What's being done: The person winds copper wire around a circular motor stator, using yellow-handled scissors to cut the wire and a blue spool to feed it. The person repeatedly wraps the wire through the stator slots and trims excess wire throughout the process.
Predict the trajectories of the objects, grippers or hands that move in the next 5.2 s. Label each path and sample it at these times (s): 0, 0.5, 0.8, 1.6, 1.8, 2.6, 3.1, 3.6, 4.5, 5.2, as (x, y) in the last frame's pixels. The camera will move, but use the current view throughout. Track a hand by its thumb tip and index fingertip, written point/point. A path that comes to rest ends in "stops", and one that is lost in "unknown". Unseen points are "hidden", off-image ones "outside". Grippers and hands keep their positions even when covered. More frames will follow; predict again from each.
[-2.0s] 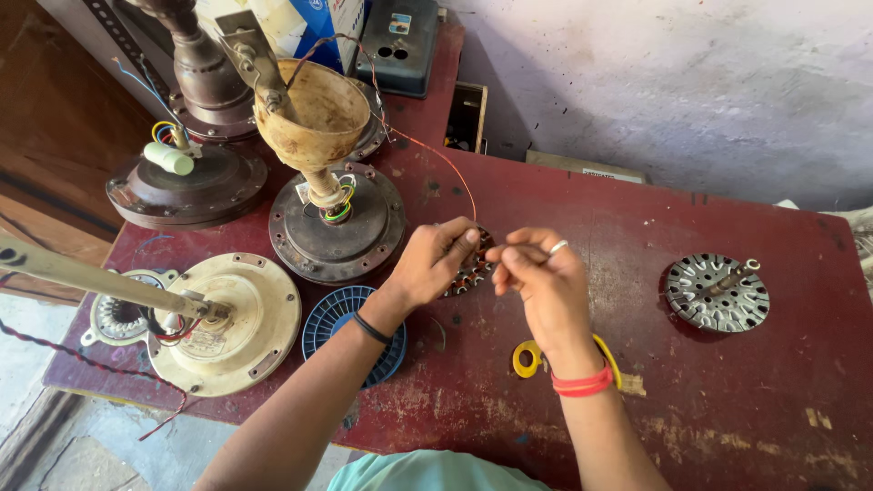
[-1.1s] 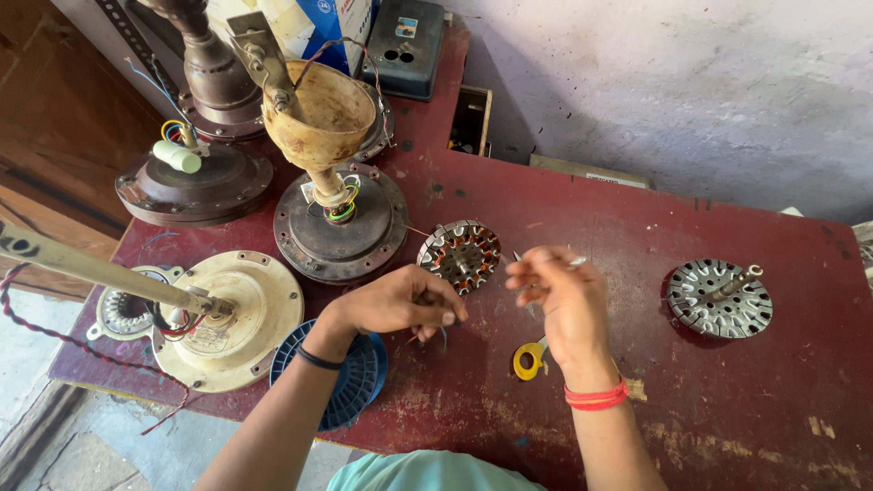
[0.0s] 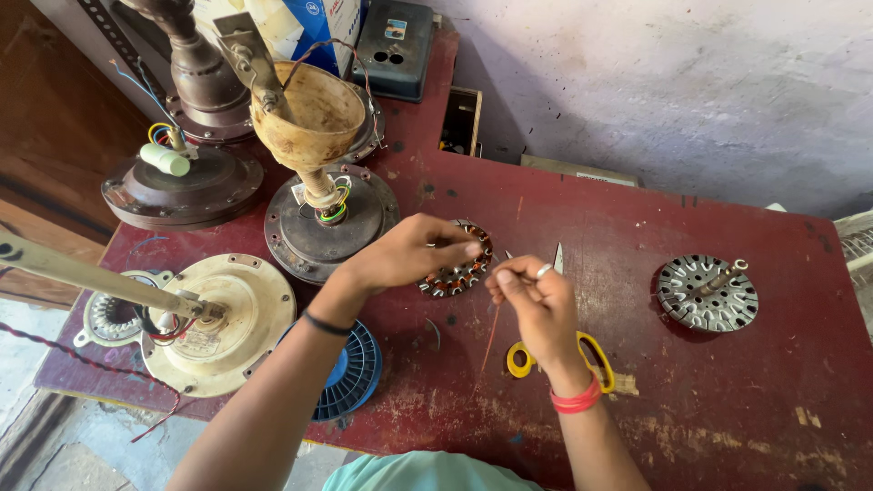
length of copper wire: (492, 325) (485, 348) (424, 293) (465, 289) (457, 288) (431, 309) (437, 314) (440, 306) (487, 265) (493, 264)
left hand: (472, 256)/(476, 258) (487, 264)/(495, 272) (420, 187)/(452, 196) (480, 234)/(490, 254) (472, 225)/(471, 249) (481, 239)/(466, 267) (486, 251)/(475, 272) (487, 261)/(486, 262) (489, 268)/(493, 267) (487, 271)/(492, 269)
right hand: (502, 274)/(492, 276) (470, 305)/(468, 307) (564, 262)/(541, 264) (471, 275)/(467, 283) (468, 281)/(468, 273) (507, 231)/(505, 238) (506, 255)/(510, 234) (507, 256)/(510, 251) (499, 275)/(501, 270) (504, 267)/(508, 264)

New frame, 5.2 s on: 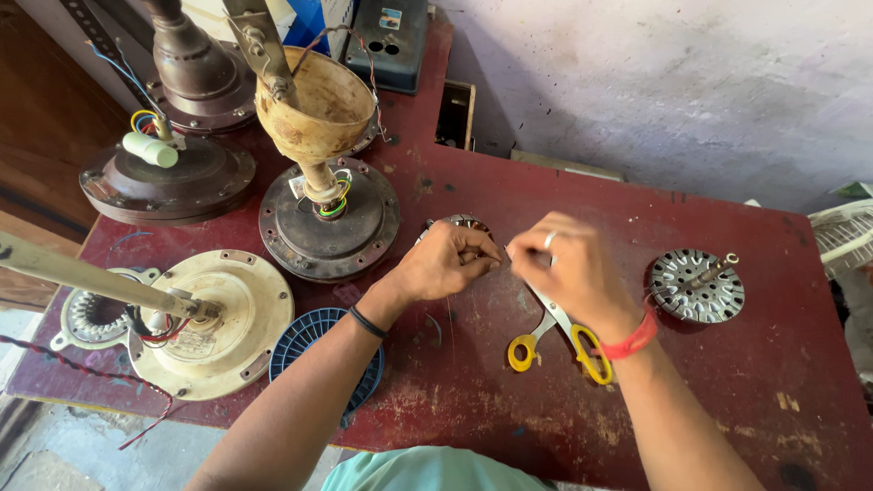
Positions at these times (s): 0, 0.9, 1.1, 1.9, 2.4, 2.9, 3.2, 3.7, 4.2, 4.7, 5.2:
yellow-handled scissors: (557, 315) (557, 315) (557, 315) (555, 310) (560, 313) (553, 319) (532, 307) (543, 329) (509, 321) (502, 318) (563, 309)
length of copper wire: (499, 259) (492, 269) (501, 271) (491, 236) (440, 282) (429, 294) (434, 292) (441, 272) (446, 277) (447, 277) (454, 272)
left hand: (492, 267)/(497, 264) (490, 270)/(493, 267) (491, 271)/(496, 267) (482, 240)/(482, 241) (456, 222)/(446, 236) (444, 214)/(438, 224) (443, 212)/(434, 221) (447, 208)/(440, 219) (459, 217)/(455, 224) (462, 218)/(458, 224) (451, 197)/(454, 219)
right hand: (513, 262)/(516, 259) (505, 278)/(506, 274) (514, 285)/(516, 281) (541, 335)/(562, 318) (528, 359)/(577, 308) (558, 333)/(557, 315) (567, 352)/(546, 313) (584, 394)/(512, 341) (525, 375)/(480, 331) (491, 374)/(484, 332) (544, 356)/(571, 315)

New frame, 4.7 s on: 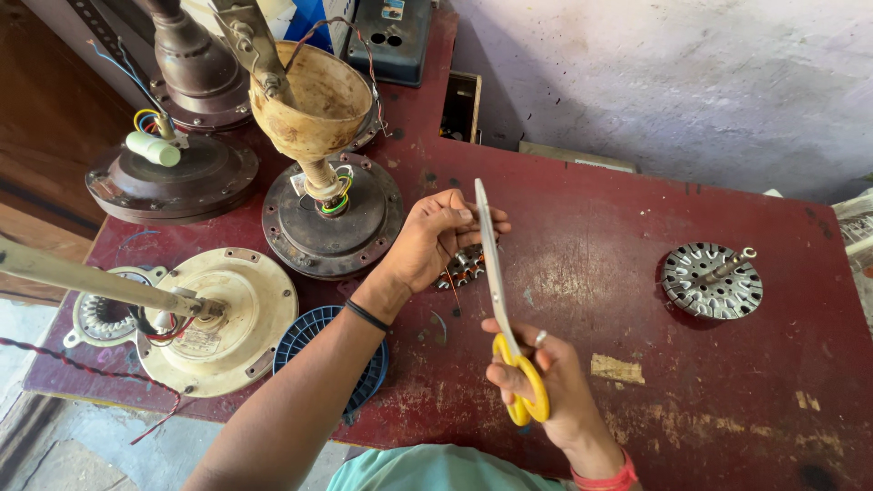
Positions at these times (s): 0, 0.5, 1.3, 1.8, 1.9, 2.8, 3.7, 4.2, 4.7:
yellow-handled scissors: (502, 316) (569, 304) (557, 329) stops
length of copper wire: (449, 273) (457, 267) (469, 278) (490, 232) (519, 290) (483, 287) (473, 307) (479, 291) (477, 299)
left hand: (464, 212)/(460, 218) (452, 190)/(456, 214) (468, 202)/(478, 220) (486, 211)/(489, 227) (481, 209)/(488, 214) (500, 240)/(504, 239) (488, 232)/(493, 237) (487, 232)/(490, 239) (495, 238)/(498, 243)
right hand: (494, 372)/(488, 328) (551, 351)/(579, 309) (544, 194)/(536, 196) (498, 226)/(502, 220) (545, 221)/(541, 223) (510, 271)/(514, 268) (508, 239)/(500, 234) (498, 238)/(496, 233) (507, 223)/(510, 228)

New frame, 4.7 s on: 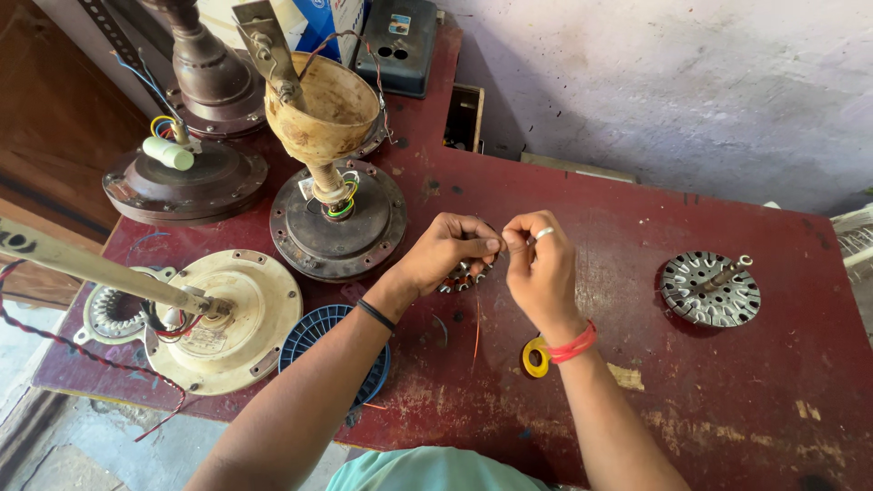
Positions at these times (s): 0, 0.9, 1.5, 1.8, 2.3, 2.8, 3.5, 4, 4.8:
blue wire spool: (334, 357) (334, 357) (334, 357) (334, 357) (334, 357) (334, 357) (334, 357) (334, 357) (377, 371)
length of copper wire: (477, 303) (490, 303) (483, 284) (474, 317) (486, 284) (490, 307) (484, 291) (513, 310) (438, 353)
left hand: (496, 243)/(499, 249) (495, 245)/(496, 251) (495, 239)/(497, 248) (498, 244)/(500, 253) (498, 241)/(500, 252) (499, 248)/(503, 246) (491, 232)/(492, 223) (399, 344)/(399, 305) (366, 350)/(365, 311)
right hand: (508, 229)/(511, 234) (503, 233)/(501, 239) (501, 244)/(501, 236) (506, 237)/(507, 239) (512, 239)/(502, 236) (505, 238)/(504, 240) (530, 231)/(519, 232) (542, 306)/(572, 272) (474, 356)/(467, 357)

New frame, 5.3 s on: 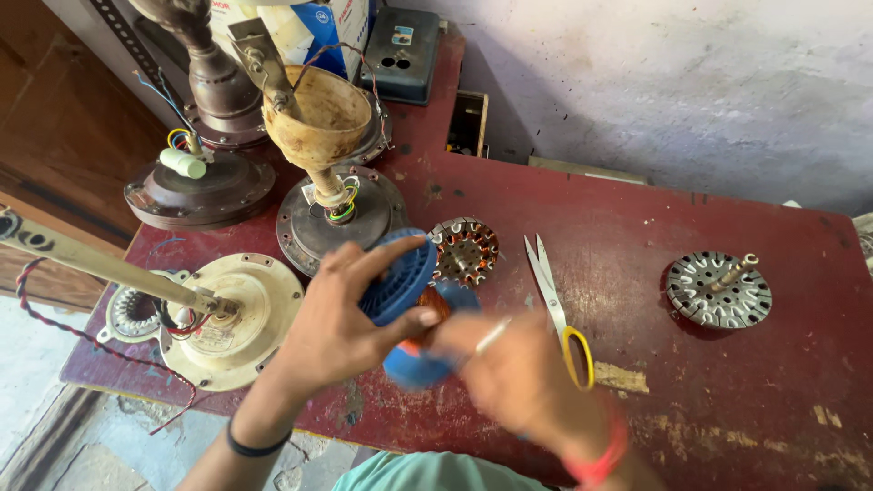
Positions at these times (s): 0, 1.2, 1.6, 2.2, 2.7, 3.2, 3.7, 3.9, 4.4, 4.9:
blue wire spool: (420, 308) (344, 257) (360, 252) (356, 285) (380, 345) (375, 356) (375, 368) stops
length of copper wire: hidden hidden hidden hidden (484, 228) (517, 221) (511, 223) (505, 240) (486, 227) (493, 228)
left hand: (426, 325)/(407, 246) (302, 261)/(339, 242) (313, 263)/(342, 240) (304, 282)/(314, 263) (396, 354)/(367, 287) (405, 409)/(398, 305) (450, 303)/(440, 272) (485, 228)/(480, 198) (454, 234)/(462, 216) (460, 235)/(462, 222)
right hand: (472, 355)/(448, 354) (460, 277)/(455, 243) (441, 271)/(441, 258) (429, 306)/(440, 300) (490, 227)/(493, 219) (532, 223)/(534, 220) (526, 235)/(528, 226) (515, 247)/(520, 226) (506, 241)/(509, 231) (521, 233)/(505, 247)

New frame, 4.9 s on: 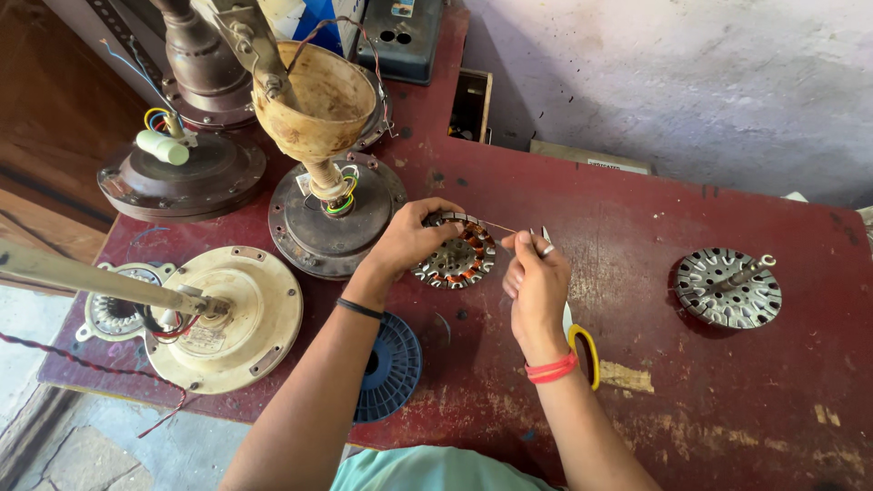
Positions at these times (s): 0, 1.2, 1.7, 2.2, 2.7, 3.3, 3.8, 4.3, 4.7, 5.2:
length of copper wire: (494, 225) (444, 281) (431, 302) (449, 283) (419, 269) (430, 232) (426, 208) (440, 219) (459, 236) (464, 233)
left hand: (459, 232)/(461, 217) (451, 352)/(454, 353) (455, 252)/(461, 258) (453, 332)/(459, 332) (439, 244)/(448, 252) (420, 222)/(434, 229) (421, 203)/(435, 199) (439, 210)/(454, 197) (455, 240)/(467, 244) (447, 259)/(465, 263)
right hand: (523, 232)/(506, 247) (450, 244)/(443, 251) (422, 400)/(424, 394) (454, 274)/(451, 266) (456, 347)/(455, 338) (455, 259)/(463, 217) (453, 251)/(456, 218) (455, 233)/(461, 208) (462, 232)/(454, 207) (465, 208)/(466, 207)

